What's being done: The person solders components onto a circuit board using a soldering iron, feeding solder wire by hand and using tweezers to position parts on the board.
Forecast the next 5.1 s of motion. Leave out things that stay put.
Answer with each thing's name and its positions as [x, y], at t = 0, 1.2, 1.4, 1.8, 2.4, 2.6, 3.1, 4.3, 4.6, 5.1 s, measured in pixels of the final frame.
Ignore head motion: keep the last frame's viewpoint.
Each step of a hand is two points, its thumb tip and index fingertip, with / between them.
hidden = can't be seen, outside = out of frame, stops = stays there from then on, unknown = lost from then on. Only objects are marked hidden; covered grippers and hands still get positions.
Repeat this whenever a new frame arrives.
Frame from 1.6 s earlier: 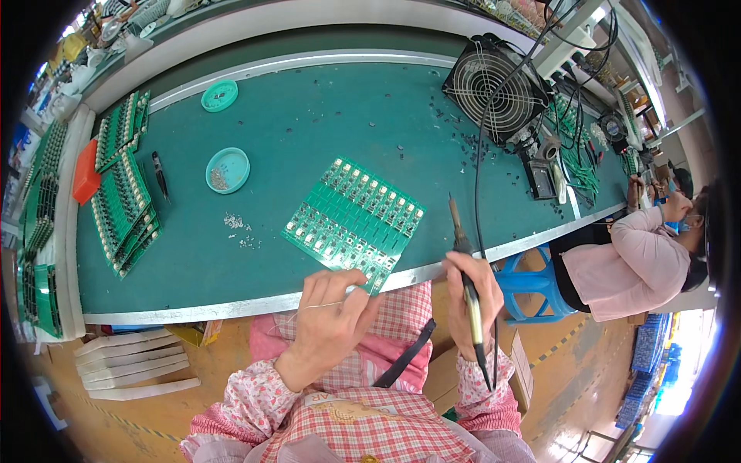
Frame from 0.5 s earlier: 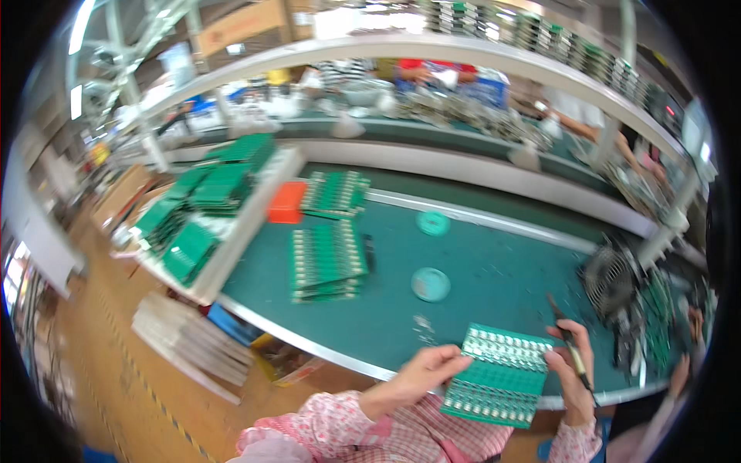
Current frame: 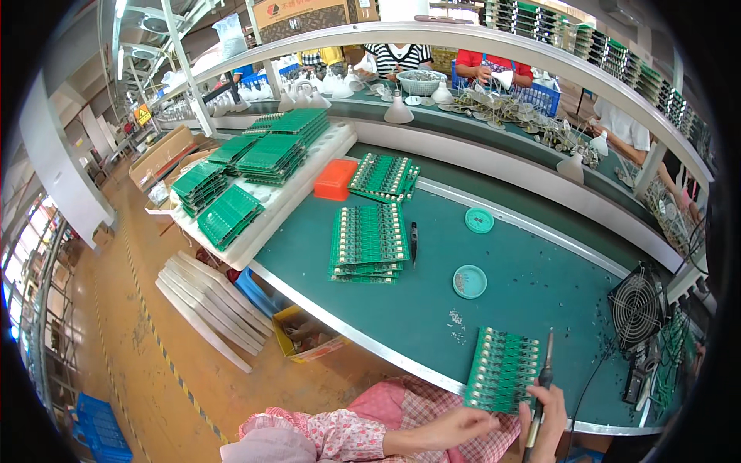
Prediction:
soldering iron: [542, 391] [505, 411] [526, 412] [530, 433] [501, 423] [499, 423] [472, 434] [533, 392] [532, 394] [532, 416]
solder wire: hidden [415, 364] [433, 371] [432, 379] [434, 378] [434, 378] [434, 377] [438, 369] [439, 369] [438, 376]
left hand: [494, 421]/[494, 424] [442, 375]/[439, 375] [456, 378]/[452, 380] [455, 384]/[450, 387] [458, 386]/[453, 386] [459, 386]/[454, 385] [458, 385]/[456, 383] [462, 381]/[457, 381] [462, 381]/[457, 381] [461, 388]/[457, 389]
right hand: [527, 409]/[534, 390] [472, 429]/[488, 409] [490, 436]/[508, 413] [513, 424]/[524, 415] [488, 412]/[497, 407] [485, 411]/[494, 406] [464, 429]/[469, 417] [528, 379]/[524, 384] [523, 382]/[521, 385] [527, 404]/[525, 407]

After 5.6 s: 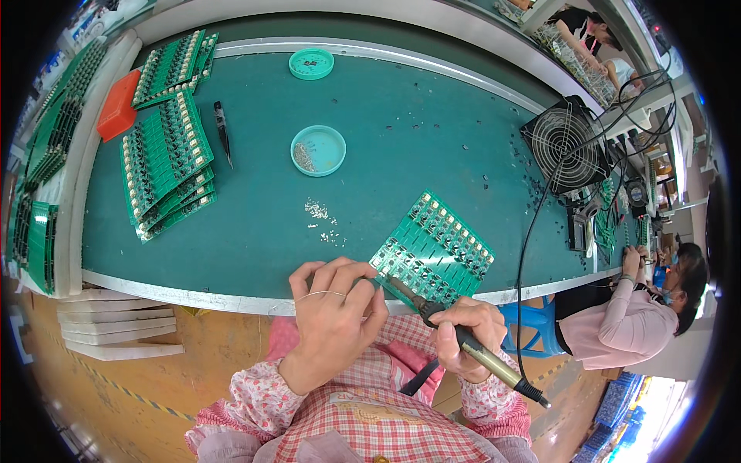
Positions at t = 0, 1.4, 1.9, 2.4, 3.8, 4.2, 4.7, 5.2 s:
soldering iron: [461, 336] [481, 297] [477, 311] [462, 328] [482, 295] [492, 317] [471, 350] [457, 356]
right hand: [436, 322]/[441, 317] [464, 281]/[460, 287] [440, 292]/[446, 294] [425, 307]/[434, 307] [462, 276]/[459, 283] [489, 301]/[479, 302] [449, 336]/[457, 330] [430, 337]/[439, 332]

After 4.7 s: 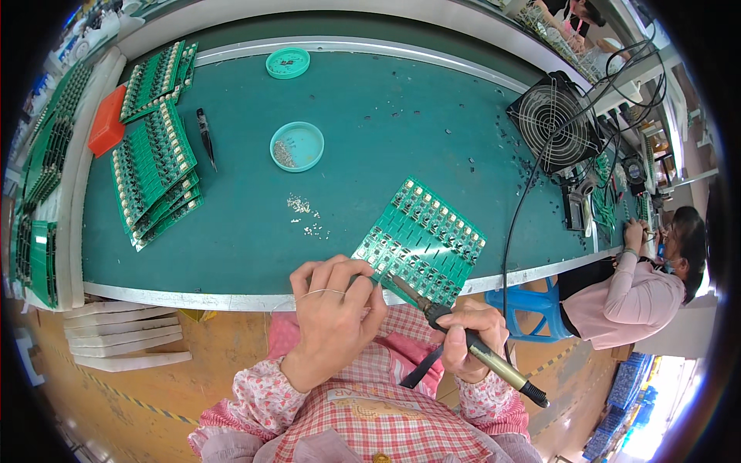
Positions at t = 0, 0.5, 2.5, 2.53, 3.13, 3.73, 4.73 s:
soldering iron: [465, 338] [451, 345] [428, 362] [428, 362] [484, 330] [487, 299] [440, 337]
solder wire: [332, 291] [333, 289] [339, 287] [339, 287] [338, 285] [341, 280] [354, 333]
left hand: [372, 291]/[367, 294] [372, 288]/[368, 295] [376, 295]/[375, 290] [376, 295]/[375, 290] [377, 294]/[375, 288] [380, 290]/[377, 285] [397, 340]/[395, 343]
right hand: [441, 324]/[449, 318] [423, 326]/[431, 320] [417, 348]/[417, 344] [416, 349]/[416, 345] [466, 316]/[465, 316] [464, 281]/[460, 286] [422, 343]/[420, 333]

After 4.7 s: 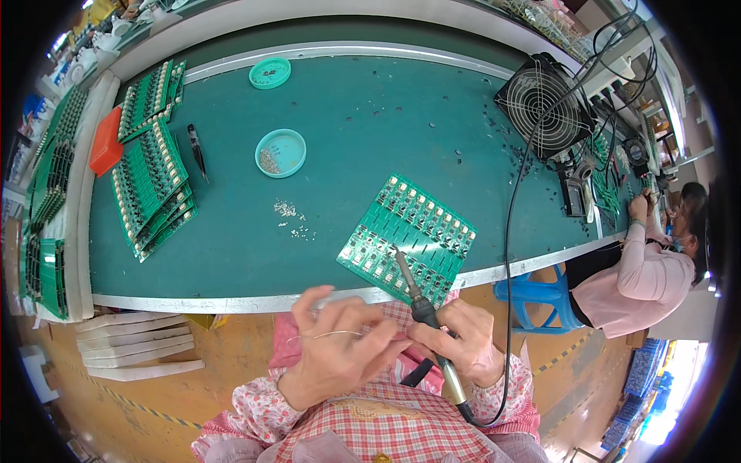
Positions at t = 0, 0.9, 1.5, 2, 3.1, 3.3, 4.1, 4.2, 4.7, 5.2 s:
soldering iron: [433, 333] [462, 348] [426, 361] [494, 309] [500, 306] [493, 329] [471, 348] [476, 347] [477, 316] [447, 277]
solder wire: [344, 332] [333, 312] [334, 311] [335, 307] [335, 305] [342, 309] [343, 309] [343, 308] [340, 309] [325, 304]
left hand: [388, 338]/[385, 340] [376, 308]/[366, 317] [373, 305]/[371, 308] [376, 303]/[372, 308] [379, 302]/[372, 309] [386, 308]/[378, 315] unknown
right hand: [415, 340]/[410, 330] [432, 335]/[441, 329] [413, 349]/[414, 347] [473, 292]/[470, 297] [494, 290]/[483, 295] [481, 313]/[476, 313] [450, 335]/[456, 330] [453, 337]/[460, 331] [452, 307]/[464, 297] [414, 294]/[436, 268]

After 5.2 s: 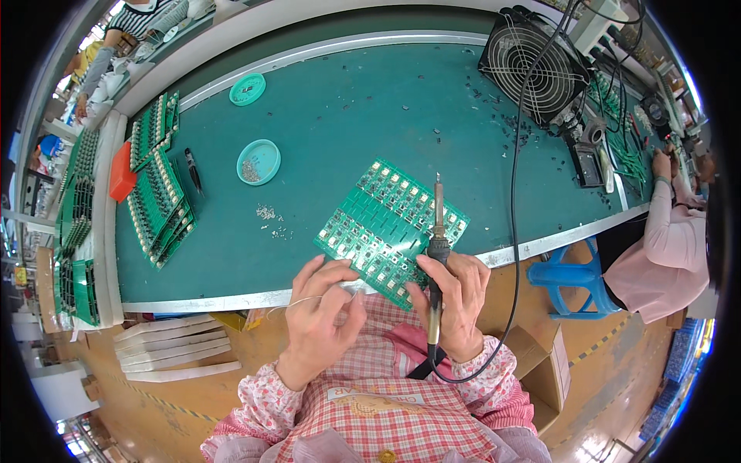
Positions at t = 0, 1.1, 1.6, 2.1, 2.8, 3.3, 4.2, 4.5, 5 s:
soldering iron: [437, 266] [438, 256] [439, 248] [444, 249] [441, 247] stops
solder wire: [310, 299] [189, 253] [174, 205] [165, 157] [185, 255] [198, 237] [209, 250] [214, 258] [228, 249]
tweezers: [193, 170] [193, 170] [188, 164] [182, 157] [210, 228] [217, 250] [229, 251] [230, 258] [247, 243]
left hand: [357, 296]/[347, 305] [216, 237]/[217, 231] [194, 168]/[185, 165] [186, 177]/[176, 168] [234, 236]/[231, 238] [236, 240]/[237, 211] [244, 254]/[250, 237] [253, 251]/[251, 237] [272, 245]/[269, 232]
right hand: [406, 286]/[419, 257] [398, 291]/[426, 248] [407, 263]/[425, 236] [419, 260]/[431, 245] [422, 254]/[430, 237] stops

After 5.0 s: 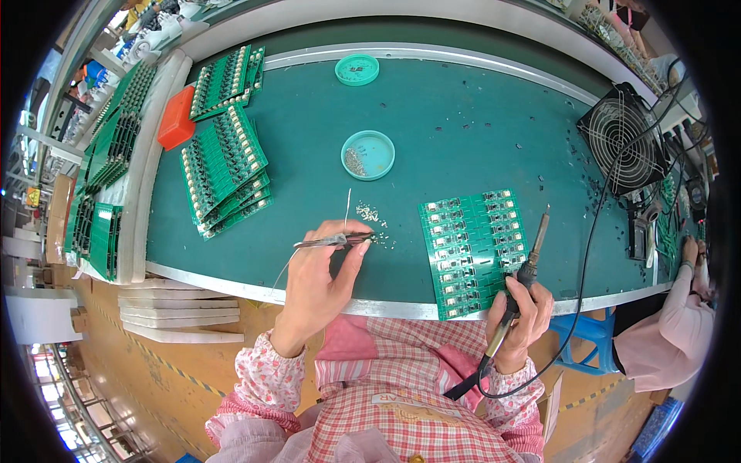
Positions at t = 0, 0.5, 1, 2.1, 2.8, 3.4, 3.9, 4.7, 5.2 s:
soldering iron: [516, 289] [526, 294] [527, 296] [520, 339] [508, 333] [508, 329] [517, 325] stops
solder wire: [310, 241] [314, 243] [317, 242] [380, 280] [383, 283] stops
tweezers: [335, 240] [339, 243] [342, 244] [400, 281] [406, 284] [407, 285] [408, 286] [410, 284] [414, 287]
left hand: [362, 248]/[363, 233] [358, 247]/[364, 236] [358, 247]/[365, 237] [416, 281]/[423, 270] [422, 286]/[430, 271] stops
right hand: [502, 292]/[514, 280] [507, 304]/[522, 285] [506, 306]/[521, 286] [501, 337]/[516, 324] [475, 326]/[501, 313] [477, 318]/[500, 307] [489, 315]/[508, 305] [490, 314]/[505, 303] [482, 318]/[503, 305]

